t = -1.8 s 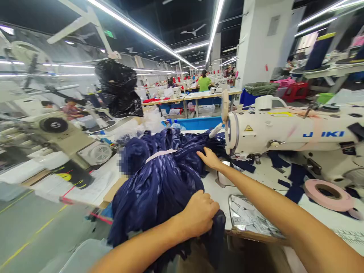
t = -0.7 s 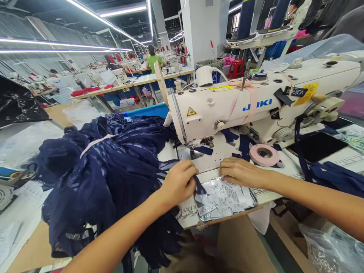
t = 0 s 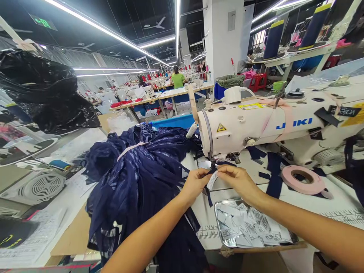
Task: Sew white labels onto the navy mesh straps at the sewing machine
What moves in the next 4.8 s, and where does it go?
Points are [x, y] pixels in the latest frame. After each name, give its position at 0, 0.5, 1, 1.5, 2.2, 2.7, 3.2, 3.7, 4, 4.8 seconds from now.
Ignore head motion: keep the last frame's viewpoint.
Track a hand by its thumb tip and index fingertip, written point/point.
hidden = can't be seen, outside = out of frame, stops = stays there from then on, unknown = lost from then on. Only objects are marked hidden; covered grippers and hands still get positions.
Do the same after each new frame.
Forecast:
navy mesh strap: [205, 180] [202, 183] [199, 186] [214, 170] [208, 180] [212, 176] [212, 176] [212, 178] [213, 169] [213, 167]
white label: [212, 180] [211, 179] [211, 184] [218, 172] [211, 179] [214, 176] [213, 175] hidden hidden hidden
left hand: [217, 174]/[215, 178] [216, 177]/[214, 180] [214, 183]/[212, 188] [218, 177]/[215, 181] [211, 184]/[209, 186] [213, 181]/[214, 181] [214, 182]/[213, 184] [212, 188]/[211, 188] [217, 182]/[218, 182] [218, 176]/[219, 177]
right hand: [217, 173]/[217, 175] [213, 174]/[214, 174] [223, 174]/[221, 174] [255, 148]/[248, 146] [219, 174]/[219, 175] [220, 172]/[222, 178] [220, 175]/[219, 180] [228, 179]/[217, 178] [231, 173]/[217, 170] [230, 168]/[217, 166]

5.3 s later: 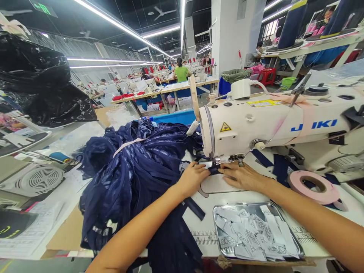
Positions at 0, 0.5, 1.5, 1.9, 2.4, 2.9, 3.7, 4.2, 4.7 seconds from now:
navy mesh strap: [209, 170] [211, 167] [209, 166] [208, 164] [207, 163] [207, 163] [210, 164] [205, 158] [205, 158]
left hand: [203, 176]/[211, 174] [205, 179]/[216, 174] [207, 182]/[214, 171] [208, 176]/[209, 168] [206, 169]/[209, 164] [207, 168]/[209, 165] [208, 166]/[208, 164] [156, 199]/[145, 211] [147, 197]/[155, 191]
right hand: [224, 176]/[218, 172] [223, 180]/[216, 175] [222, 179]/[216, 170] [222, 169]/[219, 165] [236, 175]/[226, 172] [232, 175]/[228, 179] [231, 173]/[224, 174] [237, 175]/[224, 173] [208, 194]/[200, 193]

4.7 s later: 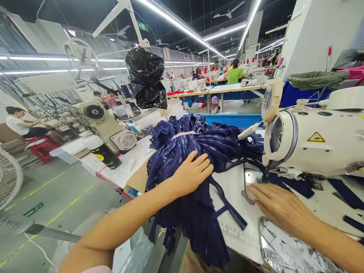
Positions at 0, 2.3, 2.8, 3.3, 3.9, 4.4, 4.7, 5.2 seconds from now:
left hand: [202, 173]/[207, 171] [154, 188]/[161, 184] unknown
right hand: [259, 195]/[248, 191] [178, 176]/[179, 171] unknown

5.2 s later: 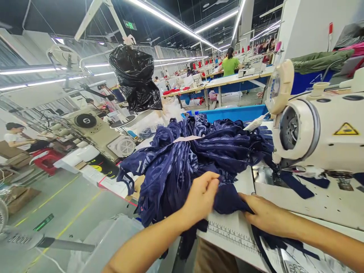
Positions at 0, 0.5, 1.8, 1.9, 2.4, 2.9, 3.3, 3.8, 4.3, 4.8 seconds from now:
tied bundle of navy mesh straps: [185, 159] [190, 165] [196, 156] stops
navy mesh strap: hidden hidden hidden hidden [269, 187] [273, 183] [278, 182] [277, 182] [274, 179] [268, 182]
white label: hidden hidden hidden hidden hidden hidden outside outside [301, 199] [278, 182]
left hand: [219, 182]/[225, 184] [218, 207]/[234, 192] [249, 230]/[253, 208] [239, 214]/[241, 212] [263, 178]/[272, 181] [279, 185]/[277, 187] [287, 185]/[286, 188] [290, 188]/[286, 190] [294, 183]/[283, 183] [290, 179]/[280, 180]
right hand: [245, 215]/[235, 211] [263, 242]/[259, 250] [267, 200]/[254, 187] [269, 205]/[255, 195] [265, 254]/[257, 243] outside outside outside [316, 185]/[298, 191] [316, 187]/[284, 177]

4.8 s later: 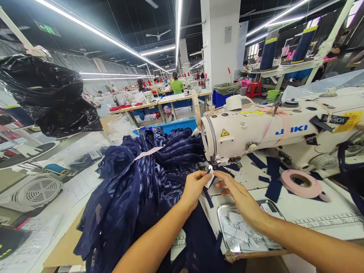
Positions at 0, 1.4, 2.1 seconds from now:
navy mesh strap: [205, 182] [215, 180] [212, 185]
left hand: [215, 175]/[212, 177] [217, 183]/[213, 186] [215, 189]/[211, 193]

